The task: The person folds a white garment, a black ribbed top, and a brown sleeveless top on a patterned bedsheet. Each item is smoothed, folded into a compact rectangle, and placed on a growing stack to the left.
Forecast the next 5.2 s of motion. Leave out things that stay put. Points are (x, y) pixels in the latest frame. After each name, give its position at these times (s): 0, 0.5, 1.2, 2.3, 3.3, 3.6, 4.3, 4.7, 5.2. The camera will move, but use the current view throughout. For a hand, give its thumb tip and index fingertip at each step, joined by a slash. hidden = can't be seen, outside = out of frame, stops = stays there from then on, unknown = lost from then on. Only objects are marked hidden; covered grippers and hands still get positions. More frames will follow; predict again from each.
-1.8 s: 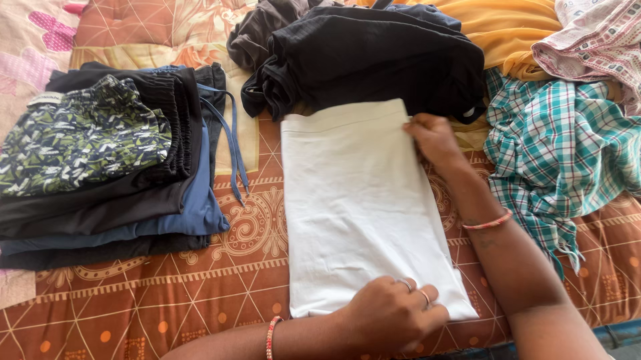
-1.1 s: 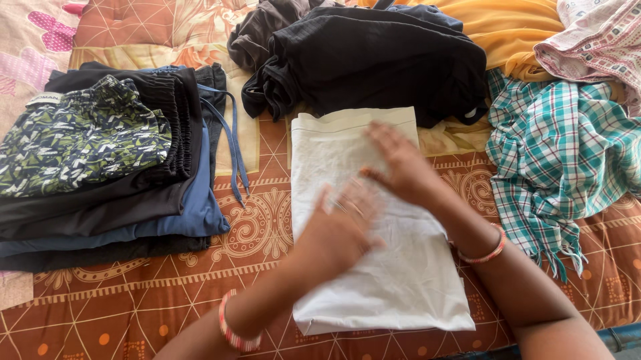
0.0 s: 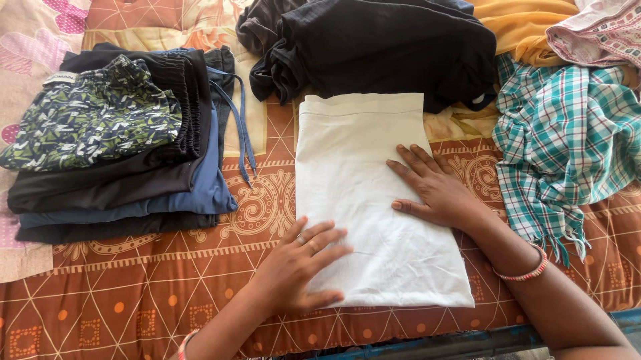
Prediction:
white garment: (373, 202) (373, 202) (371, 213) (368, 165) (361, 172) stops
left hand: (344, 296)/(346, 249) (297, 308)/(327, 282) (314, 303)/(326, 296) (301, 129)/(300, 121) (363, 186)/(344, 141) (343, 166)/(313, 128) (352, 186)/(333, 146) (296, 170)/(291, 155) (300, 207)/(316, 170)
right hand: (392, 207)/(390, 160) (416, 288)/(386, 226) (459, 300)/(445, 289) (412, 119)/(420, 112) (368, 175)/(371, 136) (385, 159)/(396, 125) (364, 190)/(362, 149) stops

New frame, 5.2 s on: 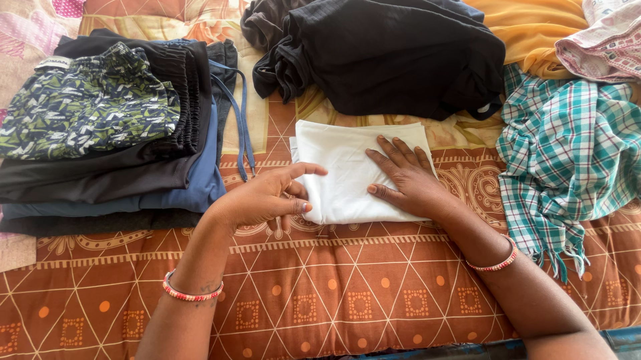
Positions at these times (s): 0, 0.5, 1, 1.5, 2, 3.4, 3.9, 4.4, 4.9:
left hand: (304, 208)/(321, 171) (299, 221)/(314, 173) (276, 203)/(289, 187) (363, 188)/(349, 146) (340, 175)/(312, 136) (325, 180)/(323, 145) (322, 183)/(319, 143) (323, 187)/(319, 145) (302, 179)/(298, 129)
right hand: (369, 189)/(368, 151) (368, 188)/(367, 150) (368, 187)/(368, 148) (360, 206)/(362, 155) (388, 180)/(399, 142) (419, 160)/(437, 126) (415, 172)/(405, 157) (418, 176)/(409, 161) (410, 165)/(397, 149)

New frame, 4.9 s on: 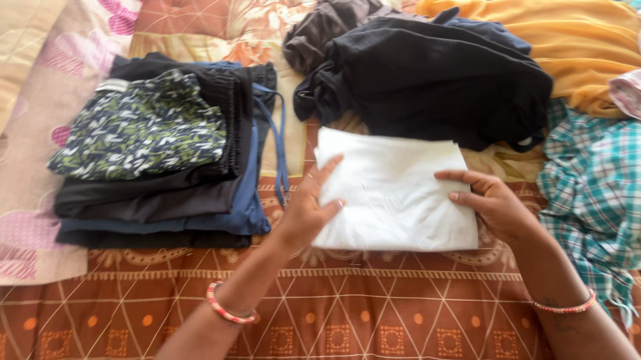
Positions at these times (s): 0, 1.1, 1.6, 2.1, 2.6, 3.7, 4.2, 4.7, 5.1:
white garment: (393, 193) (130, 95) (157, 123) (162, 127) stops
black ribbed top: (433, 80) (433, 80) (433, 80) (433, 80) (433, 80) (426, 93) (395, 172) (404, 195) (392, 206)
left hand: (342, 205)/(340, 156) (48, 95)/(41, 69) (74, 91)/(61, 66) (184, 114)/(141, 77) (171, 109)/(130, 70) (377, 168)/(372, 144) (351, 136)/(335, 106) (345, 139)/(342, 104) (338, 132)/(339, 122)
right hand: (448, 195)/(434, 177) (224, 87)/(212, 64) (211, 96)/(221, 43) (178, 149)/(188, 94) (250, 171)/(255, 125) (491, 111)/(519, 91) (366, 272)/(347, 257) (382, 231)/(380, 243) (411, 161)/(409, 148)

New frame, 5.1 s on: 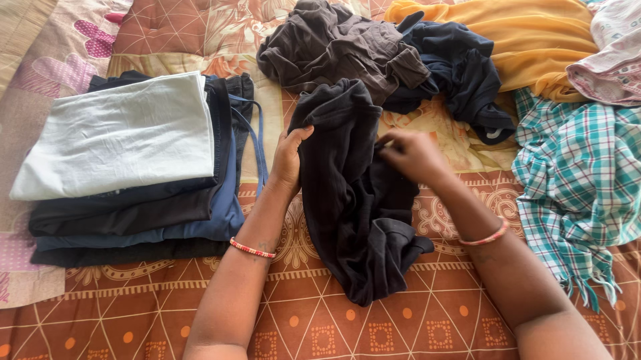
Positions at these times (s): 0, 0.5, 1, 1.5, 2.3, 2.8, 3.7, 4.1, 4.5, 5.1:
black ribbed top: (356, 195) (421, 192) (420, 194) (421, 194) (412, 176) (415, 191) (416, 187) (441, 153) (414, 137) (411, 154)
left hand: (307, 130)/(308, 121) (330, 138)/(329, 123) (361, 159)/(365, 153) (343, 145)/(346, 139) (310, 127)/(314, 112) (356, 172)/(365, 179) (339, 157)/(335, 150) (319, 113)/(327, 115) (260, 81)/(282, 66) (311, 122)/(294, 92)
right hand: (382, 155)/(381, 143) (460, 106)/(466, 97) (385, 144)/(388, 147) (394, 138)/(391, 129) (453, 111)/(453, 96) (456, 107)/(457, 98) (469, 124)/(465, 119) (558, 90)/(547, 82) (543, 75)/(540, 77) (484, 111)/(492, 109)

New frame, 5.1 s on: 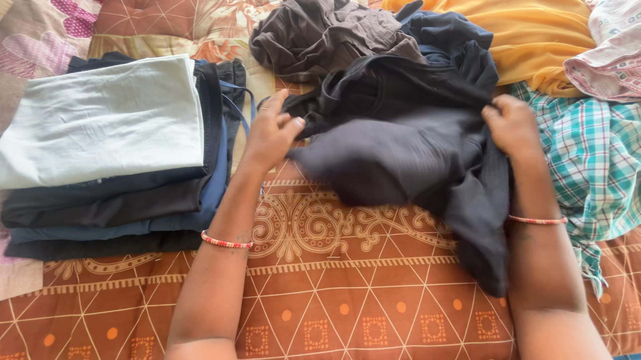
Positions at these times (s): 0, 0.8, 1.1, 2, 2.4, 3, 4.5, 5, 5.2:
black ribbed top: (411, 150) (412, 154) (423, 138) (348, 147) (414, 153) (412, 138) (390, 152) (393, 137) (391, 113)
left hand: (306, 115)/(288, 83) (317, 162)/(305, 169) (252, 80)/(262, 75) (122, 175)/(123, 77) (299, 109)/(287, 80) (378, 192)/(388, 187) (260, 206)/(256, 198) (198, 139)/(207, 124) (167, 67)/(164, 57)
right hand: (481, 104)/(489, 103) (468, 128)/(470, 134) (538, 73)/(530, 76) (629, 79)/(615, 63) (495, 108)/(503, 102) (422, 199)/(426, 172) (497, 228)/(505, 219) (623, 98)/(611, 86) (622, 44)/(629, 31)

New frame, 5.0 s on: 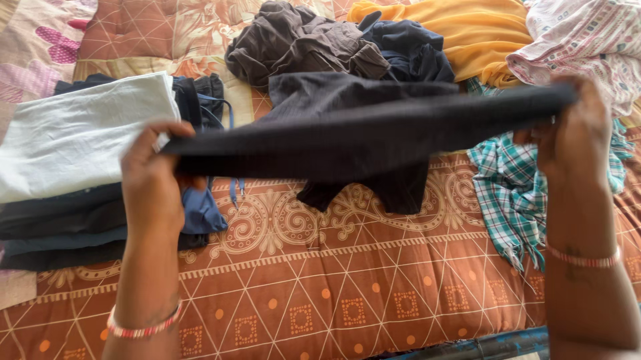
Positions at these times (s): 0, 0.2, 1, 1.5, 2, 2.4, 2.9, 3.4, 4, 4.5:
black ribbed top: (366, 135) (361, 112) (351, 135) (355, 138) (354, 138) (353, 141) (354, 145) (356, 142) (358, 125) (373, 146)
left hand: (179, 147)/(188, 133) (146, 80)/(142, 70) (193, 112)/(198, 102) (222, 110)/(219, 112) (205, 109)/(220, 98) (206, 110)/(220, 103) (226, 114)/(235, 111) (220, 111)/(234, 106) (200, 107)/(206, 84) (221, 155)/(227, 149)
right hand: (567, 87)/(555, 77) (558, 40)/(563, 28) (501, 84)/(495, 75) (483, 88)/(484, 79) (501, 90)/(494, 86) (477, 98)/(475, 95) (477, 111)/(472, 102) (493, 98)/(476, 96) (529, 79)/(530, 62) (562, 102)/(555, 100)

